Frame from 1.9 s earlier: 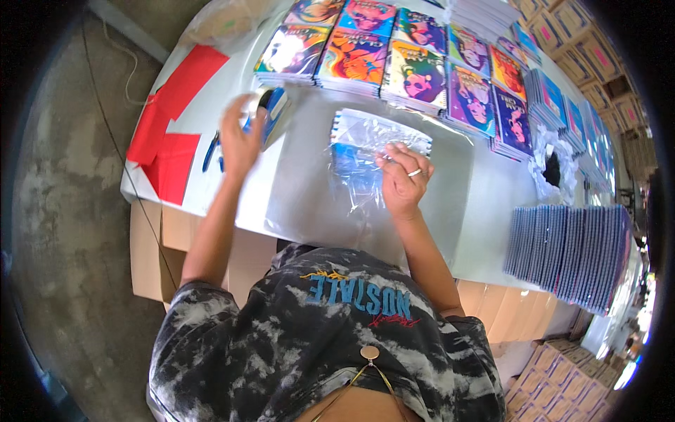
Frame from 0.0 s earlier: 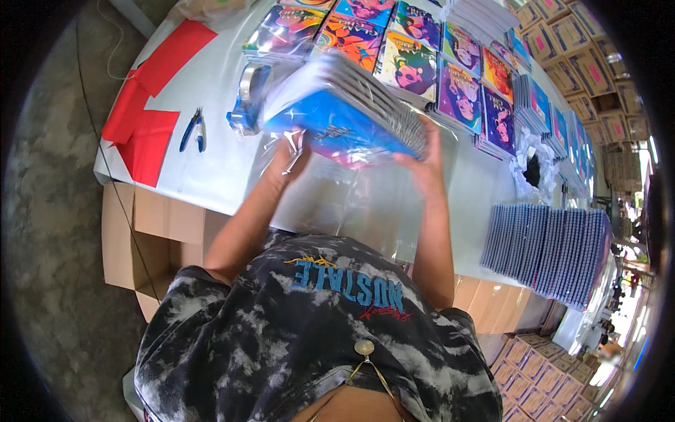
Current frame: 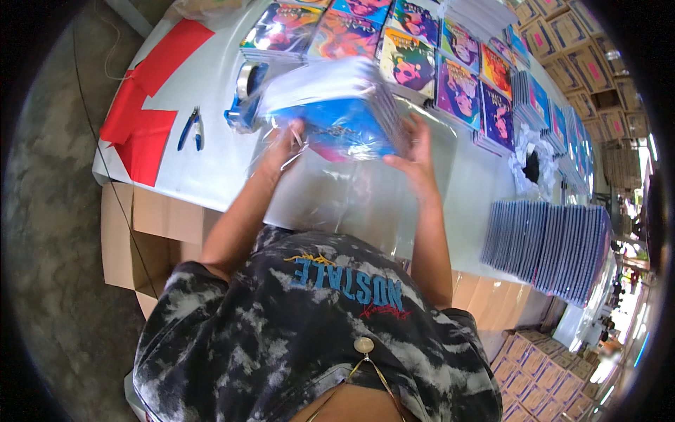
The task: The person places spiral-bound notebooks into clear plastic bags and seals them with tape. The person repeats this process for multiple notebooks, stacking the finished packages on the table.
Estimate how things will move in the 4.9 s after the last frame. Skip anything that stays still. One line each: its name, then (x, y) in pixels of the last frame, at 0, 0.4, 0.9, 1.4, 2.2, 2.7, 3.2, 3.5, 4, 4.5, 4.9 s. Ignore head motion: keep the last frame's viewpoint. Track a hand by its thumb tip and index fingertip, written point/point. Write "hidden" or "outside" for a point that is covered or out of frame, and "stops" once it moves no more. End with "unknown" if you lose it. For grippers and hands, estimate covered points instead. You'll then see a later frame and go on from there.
plastic-wrapped bundle of spiral notebooks: (331, 110) (358, 127) (334, 120) (356, 118) (359, 113) (347, 130) (347, 126) (352, 123) (326, 130) (430, 198) (634, 266)
left hand: (316, 127)/(320, 114) (336, 45)/(324, 40) (325, 122)/(319, 101) (362, 127)/(357, 85) (358, 121)/(368, 114) (235, 96)/(223, 95) (223, 133)/(224, 139) (320, 117)/(322, 138) (309, 160)/(295, 162) (409, 183)/(445, 170) unknown
right hand: (385, 152)/(409, 113) (460, 88)/(440, 101) (346, 115)/(356, 89) (355, 141)/(363, 115) (370, 130)/(379, 111) (357, 144)/(357, 146) (359, 141)/(359, 150) (360, 141)/(362, 150) (344, 150)/(348, 116) (504, 234)/(529, 209) (590, 353)/(598, 338)

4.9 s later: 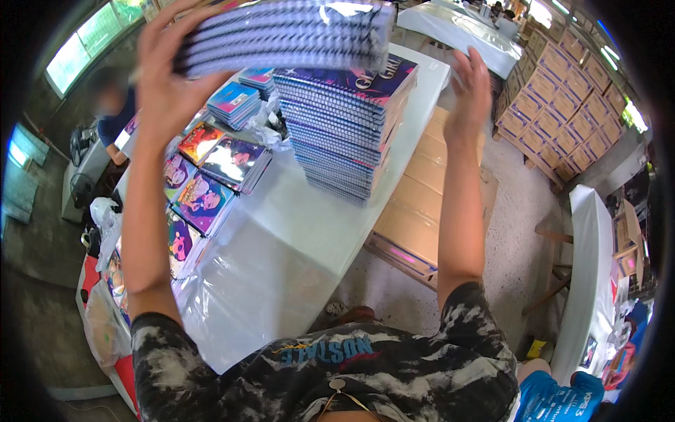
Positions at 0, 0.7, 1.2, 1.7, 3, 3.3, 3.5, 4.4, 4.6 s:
plastic-wrapped bundle of spiral notebooks: (283, 36) (344, 62) (337, 54) stops
dark purple spiral notebook: (234, 160) (234, 160) (228, 158) (285, 273) hidden hidden hidden hidden hidden
purple and teal spiral notebook: (202, 200) (202, 200) (202, 200) (199, 199) (188, 309) (188, 309) (188, 309) hidden hidden
orange and pink spiral notebook: (153, 281) (153, 281) (153, 281) (153, 281) (151, 283) (219, 311) (234, 310) (205, 304) hidden
purple and yellow spiral notebook: (138, 317) (138, 317) (138, 317) (138, 317) (138, 317) (138, 317) (138, 317) (244, 334) (250, 349)
cream and green spiral notebook: (181, 243) (181, 243) (181, 243) (181, 243) (181, 243) (178, 242) (178, 242) (231, 296) (236, 310)
left hand: (239, 68)/(221, 13) (278, 38)/(283, 42) (253, 165)/(236, 153) (228, 186)/(219, 181) (176, 290)/(159, 278) (251, 326)/(234, 312) (245, 321)/(224, 312) (214, 339)/(211, 319) (155, 303)/(146, 290)
right hand: (483, 69)/(469, 51) (432, 46)/(419, 43) (384, 152)/(401, 136) (302, 246)/(303, 238) (186, 237)/(189, 214) (187, 247)/(189, 213) (185, 241)/(185, 213) (241, 285)/(241, 277) (227, 265)/(223, 249)

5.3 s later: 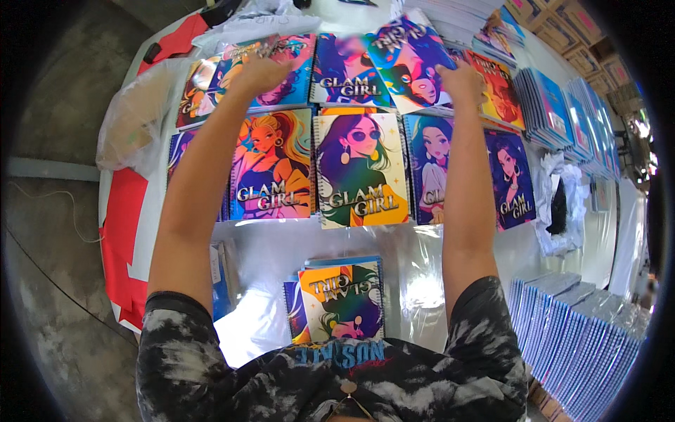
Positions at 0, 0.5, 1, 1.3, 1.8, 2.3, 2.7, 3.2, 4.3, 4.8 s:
bundle of spiral notebooks with blue-pink back: hidden hidden hidden hidden hidden hidden hidden (325, 358) (349, 354) (339, 323)
pink and blue spiral notebook: (283, 72) (295, 71) (327, 333) (327, 333) hidden hidden hidden hidden hidden hidden
orange and black spiral notebook: (230, 74) (263, 51) (259, 270) (321, 314) (296, 308) (296, 308) (296, 308) (282, 309) hidden hidden
blue-purple and green pair of spiral notebooks: (413, 63) (429, 81) (409, 374) (385, 363) (360, 313) (358, 300) (361, 316) (336, 345) hidden hidden
red-orange spiral notebook with blue-pink back: (498, 91) (498, 91) (498, 91) (498, 91) (498, 91) (509, 94) (325, 321) (318, 346) (348, 358) (340, 317)
left hand: (288, 73)/(268, 58) (271, 85)/(267, 79) (227, 307)/(226, 306) (286, 338)/(286, 337) (348, 323)/(347, 299) (347, 323)/(346, 303) (314, 314)/(277, 292) (306, 322)/(293, 295) (336, 347)/(328, 321) (316, 302)/(309, 310)
right hand: (425, 71)/(451, 70) (448, 81)/(462, 74) (458, 276)/(460, 251) (413, 313)/(414, 313) (392, 290)/(405, 282) (521, 102)/(528, 102) (372, 336)/(395, 302) (349, 333)/(367, 301) (352, 347)/(372, 317) (356, 310)/(369, 305)

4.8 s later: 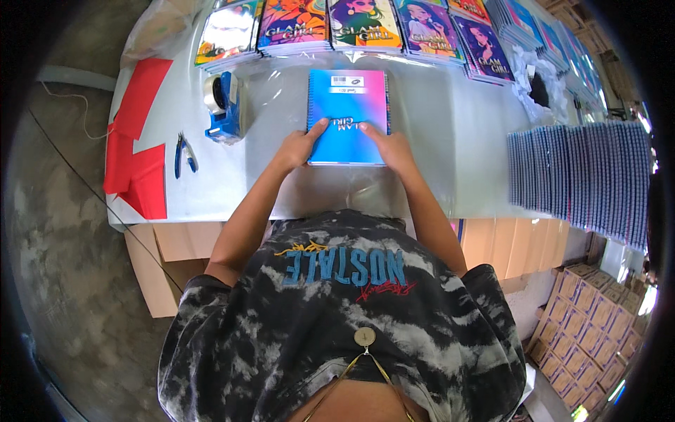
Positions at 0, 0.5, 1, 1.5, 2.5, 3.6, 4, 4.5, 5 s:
left hand: (324, 121)/(315, 151) (281, 123)/(264, 118) (282, 118)/(285, 122) (333, 122)/(328, 124) (373, 35)/(365, 31) (364, 213)/(364, 185) (215, 118)/(224, 124) (265, 101)/(274, 102) (320, 113)/(302, 104)
right hand: (363, 127)/(375, 144) (434, 143)/(440, 134) (428, 124)/(429, 126) (372, 119)/(369, 126) (335, 134)/(343, 137) (336, 137)/(341, 140) (341, 144)/(335, 138) (341, 141)/(338, 72) (360, 111)/(390, 84)

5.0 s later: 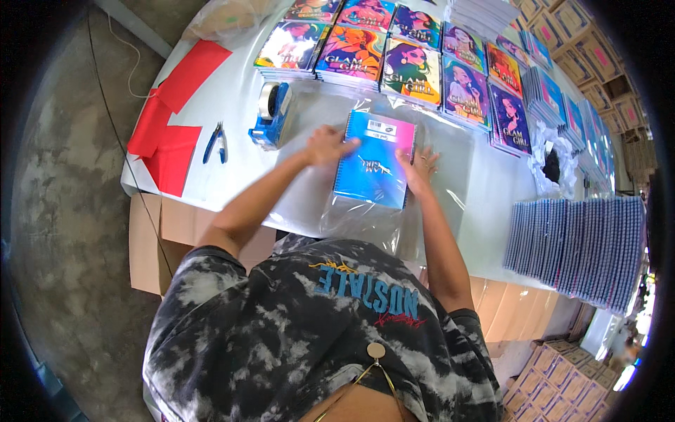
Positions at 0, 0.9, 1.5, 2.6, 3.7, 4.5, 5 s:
bundle of spiral notebooks with blue-pink back: (376, 158) (380, 136) (382, 138) (376, 138) (335, 122) (357, 124) (360, 121)
clear plastic wrapping sheet: (365, 213) (382, 117) (381, 126) (375, 133) (337, 126) (358, 125) (359, 112)
left hand: (355, 146)/(339, 133) (397, 169)/(382, 127) (375, 150)/(388, 138) (264, 108)/(277, 118) (306, 134)/(306, 107) (308, 120)/(299, 96) (353, 138)/(357, 120)
right hand: (389, 154)/(422, 137) (387, 149)/(410, 123) (399, 151)/(410, 141) (386, 152)/(387, 157) (387, 156)/(415, 115) (369, 182)/(368, 168) (387, 108)/(410, 81)

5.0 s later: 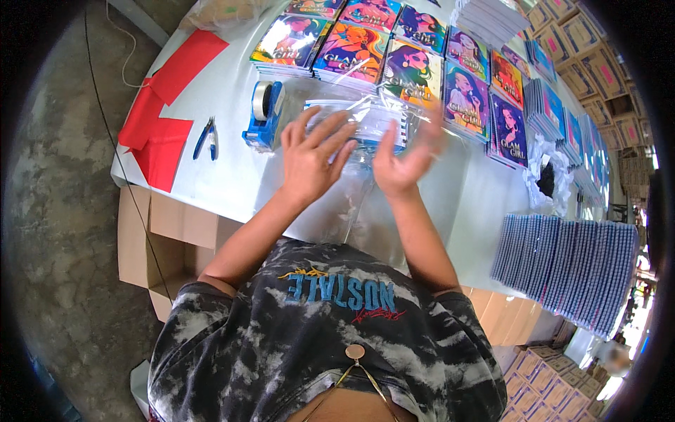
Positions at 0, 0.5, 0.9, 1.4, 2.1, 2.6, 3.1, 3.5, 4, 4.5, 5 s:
bundle of spiral notebooks with blue-pink back: (356, 129) (354, 126) (349, 120) (348, 129) (348, 130) (349, 131) (337, 126) (552, 242) (633, 299) stops
clear plastic wrapping sheet: (356, 118) (355, 115) (356, 113) (349, 125) (347, 126) (349, 129) (337, 124) (553, 252) (632, 302) (634, 296) (634, 296)
left hand: (349, 143)/(354, 125) (349, 107)/(344, 70) (359, 91)/(356, 73) (346, 157)/(359, 158) (233, 133)/(242, 138) (350, 152)/(343, 173) (316, 159)/(292, 138) (447, 160)/(492, 103) (633, 256)/(648, 249) (618, 222)/(627, 185) (275, 106)/(269, 93)
right hand: (385, 116)/(412, 91) (353, 154)/(353, 127) (353, 148)/(353, 126) (363, 143)/(364, 138) (362, 144)/(364, 150) (362, 147)/(364, 149) (351, 136)/(349, 103) (547, 289)/(604, 281) (607, 340)/(625, 338) (608, 333)/(619, 341) (427, 234)/(449, 225)

